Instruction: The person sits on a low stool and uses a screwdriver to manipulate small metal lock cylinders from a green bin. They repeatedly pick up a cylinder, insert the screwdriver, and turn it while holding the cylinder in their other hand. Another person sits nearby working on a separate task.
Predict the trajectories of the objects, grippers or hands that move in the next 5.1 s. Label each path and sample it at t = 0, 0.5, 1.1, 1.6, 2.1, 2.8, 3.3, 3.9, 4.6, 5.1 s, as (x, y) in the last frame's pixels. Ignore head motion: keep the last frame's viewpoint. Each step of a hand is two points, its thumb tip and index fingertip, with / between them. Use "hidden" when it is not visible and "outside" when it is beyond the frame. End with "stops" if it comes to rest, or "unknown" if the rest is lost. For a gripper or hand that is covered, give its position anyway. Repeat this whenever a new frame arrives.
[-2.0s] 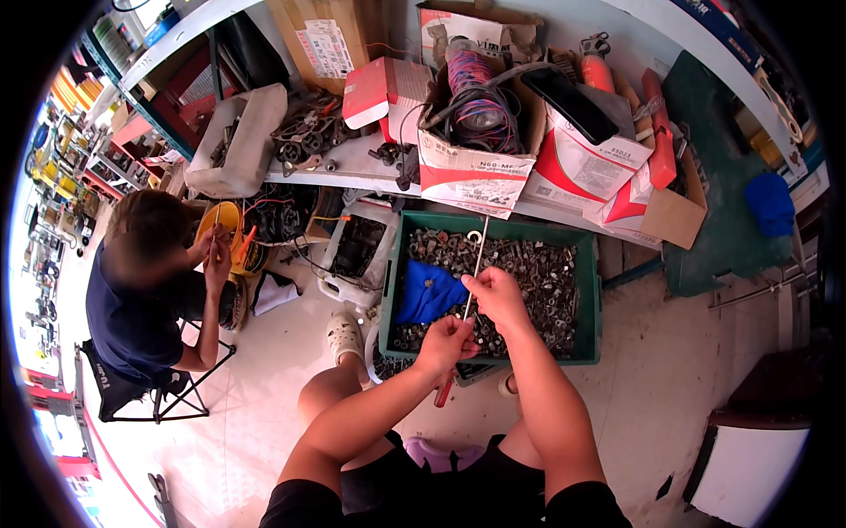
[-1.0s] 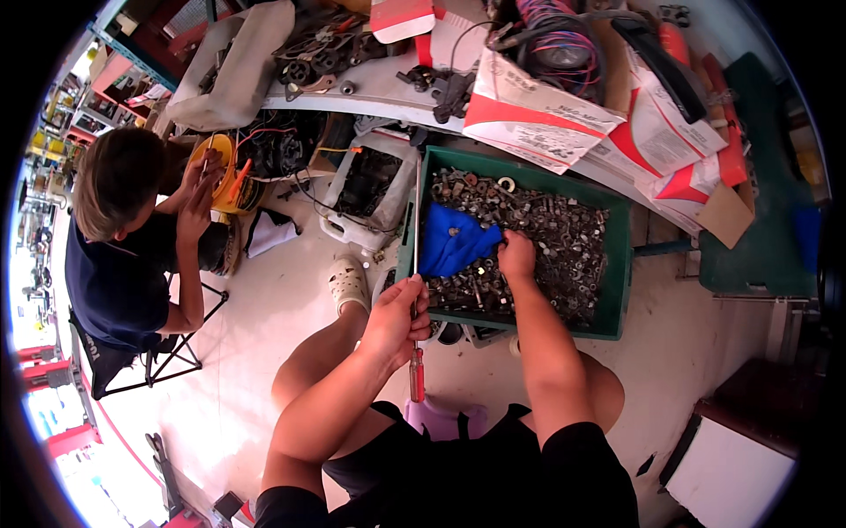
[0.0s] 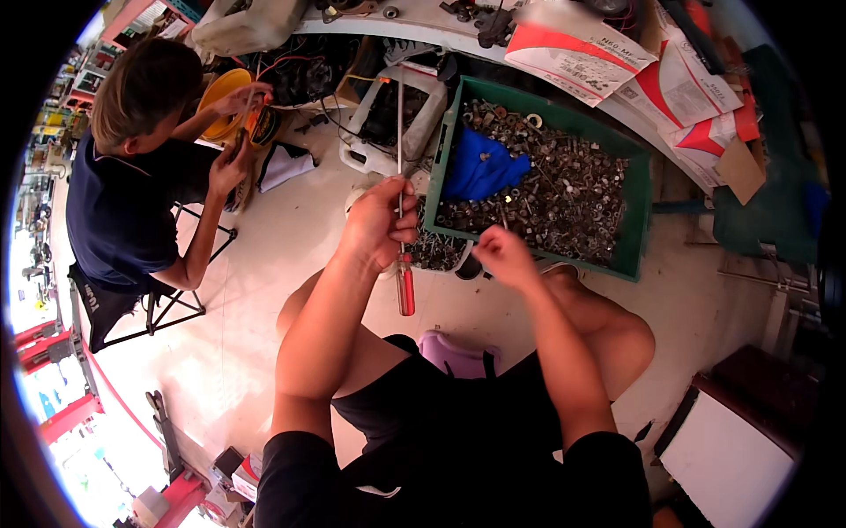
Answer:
long screwdriver with red handle: (400, 193) (434, 203) (506, 200) (554, 182) (559, 191) (557, 190) (558, 190) (560, 190) (556, 193) (551, 188)
left hand: (403, 181)/(409, 192) (435, 192)/(439, 205) (506, 192)/(507, 208) (547, 187)/(554, 206) (557, 195)/(561, 210) unknown
right hand: (476, 248)/(482, 246) (461, 265)/(465, 258) (562, 182)/(552, 180) (564, 155)/(549, 154) (569, 156)/(556, 168) (567, 152)/(555, 164) (566, 154)/(554, 165) (567, 152)/(557, 164) (569, 160)/(555, 166) (553, 157)/(555, 170)

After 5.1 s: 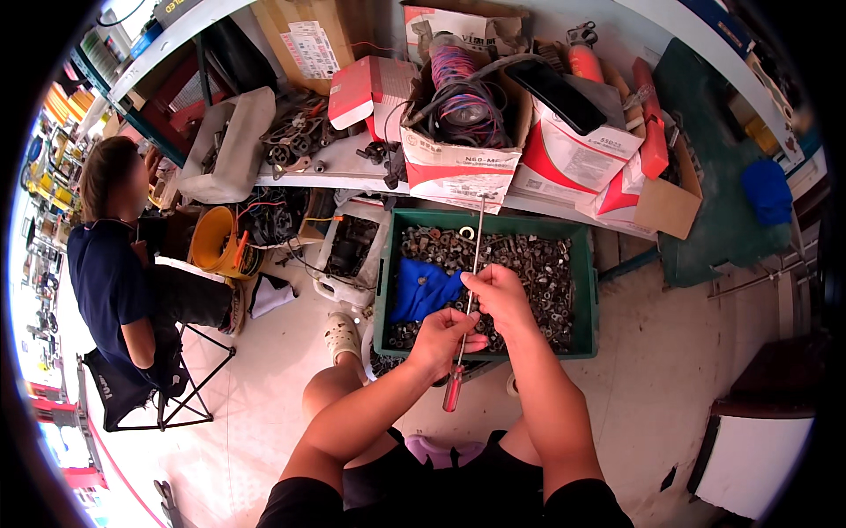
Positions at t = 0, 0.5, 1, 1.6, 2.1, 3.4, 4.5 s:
left hand: (474, 313)/(470, 323) (467, 312)/(474, 325) (465, 318)/(461, 325) (466, 315)/(461, 323) (463, 314)/(467, 328) (464, 316)/(464, 324) (454, 313)/(458, 326)

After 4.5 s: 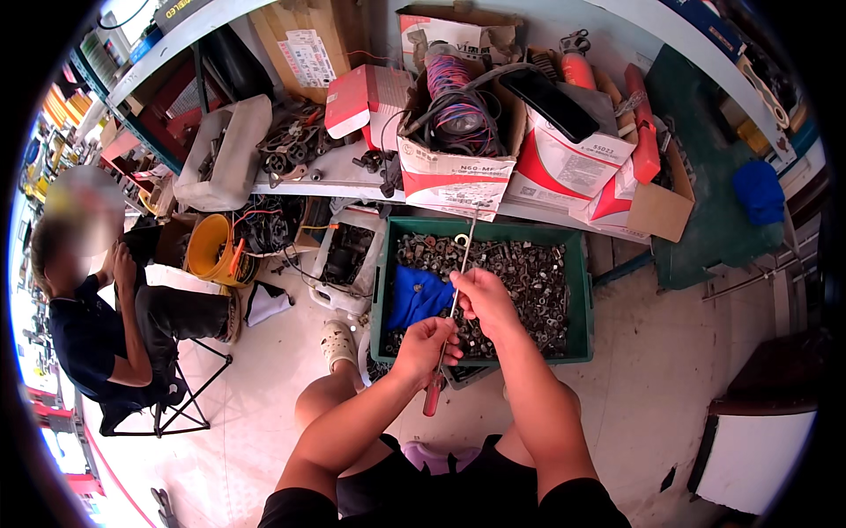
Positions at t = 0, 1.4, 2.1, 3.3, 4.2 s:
long screwdriver with red handle: (452, 313) (443, 312) (383, 310) (461, 308) (463, 306)
left hand: (451, 319)/(455, 332) (439, 314)/(449, 330) (387, 316)/(386, 331) (460, 316)/(465, 327) (464, 313)/(469, 325)
right hand: (456, 275)/(455, 285) (468, 233)/(474, 204) (468, 281)/(458, 277) stops

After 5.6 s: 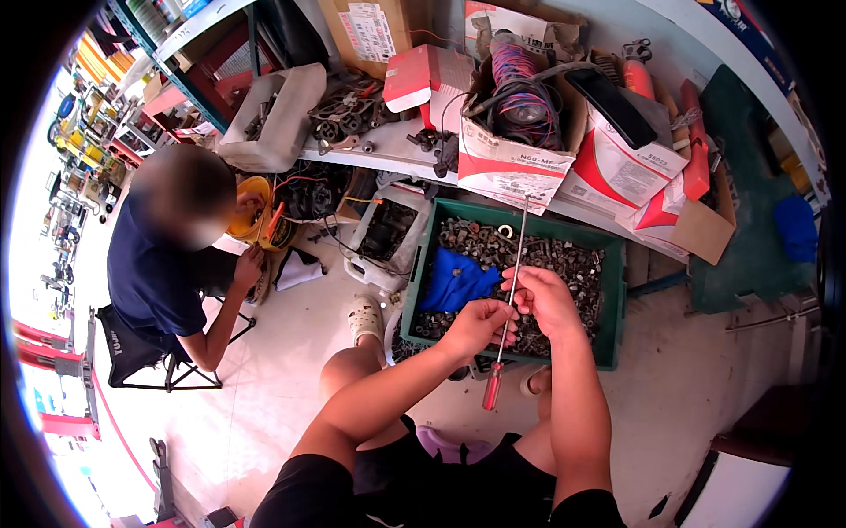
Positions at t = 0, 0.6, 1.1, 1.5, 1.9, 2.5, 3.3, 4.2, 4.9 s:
right hand: (523, 271)/(508, 275) (516, 271)/(511, 277) (515, 277)/(503, 283) (508, 280)/(507, 285) (509, 277)/(503, 285) (505, 279)/(507, 288) (508, 279)/(509, 286) (503, 280)/(507, 289) (502, 273)/(503, 281)

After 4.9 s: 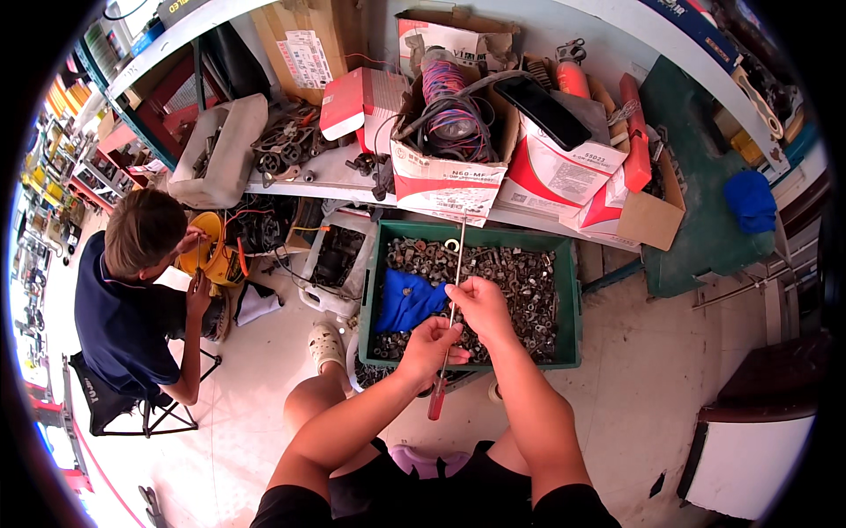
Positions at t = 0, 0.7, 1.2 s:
long screwdriver with red handle: (451, 319) (445, 315) (411, 323)
left hand: (457, 323)/(458, 332) (442, 320)/(453, 333) (412, 326)/(414, 343)
right hand: (449, 287)/(452, 295) (454, 248)/(467, 222) (457, 236)/(456, 227)

